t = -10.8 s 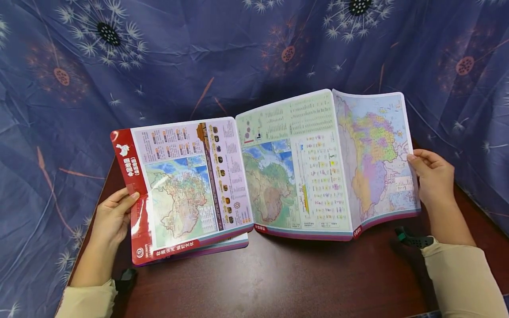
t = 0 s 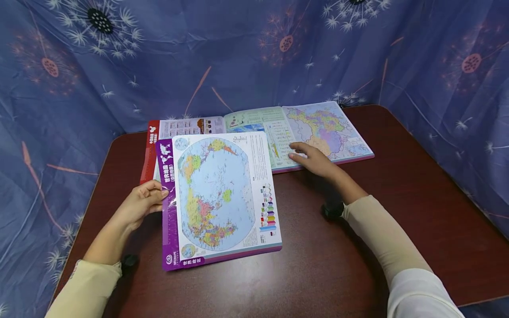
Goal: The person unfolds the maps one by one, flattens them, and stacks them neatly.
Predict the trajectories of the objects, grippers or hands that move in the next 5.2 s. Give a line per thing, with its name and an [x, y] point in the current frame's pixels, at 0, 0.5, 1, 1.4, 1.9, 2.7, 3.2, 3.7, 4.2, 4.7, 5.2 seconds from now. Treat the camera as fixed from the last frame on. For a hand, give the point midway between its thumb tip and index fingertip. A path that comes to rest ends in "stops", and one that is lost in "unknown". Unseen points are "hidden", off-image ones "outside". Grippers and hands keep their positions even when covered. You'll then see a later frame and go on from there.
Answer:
purple-edged folding world map: [220, 198] [234, 179] [240, 176] [249, 173] [252, 165] [265, 170] [261, 180] [259, 169] [256, 148] stops
left hand: [169, 194] [186, 176] [188, 172] [173, 175] [135, 179] [113, 181] [119, 184] [123, 167] [129, 142] [136, 137] [144, 136]
right hand: [295, 150] [288, 162] [297, 154] [314, 145] [353, 143] [396, 144] [392, 146] [384, 136] [377, 117] [366, 121] [359, 138]

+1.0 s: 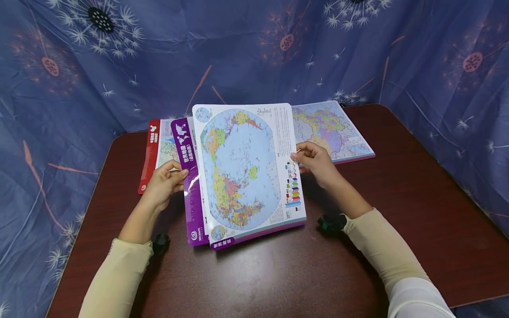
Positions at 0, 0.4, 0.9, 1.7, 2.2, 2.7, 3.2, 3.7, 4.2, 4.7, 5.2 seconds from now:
purple-edged folding world map: [241, 175] [249, 172] [253, 164] [265, 170] [261, 179] [260, 168] [256, 147] [256, 143] [258, 145] [257, 147] [259, 149]
left hand: [189, 172] [174, 174] [135, 178] [114, 180] [119, 183] [124, 166] [130, 141] [137, 136] [144, 135] [147, 148] [172, 155]
right hand: [297, 153] [315, 144] [354, 142] [397, 143] [393, 146] [385, 135] [378, 116] [367, 121] [360, 137] [357, 138] [333, 129]

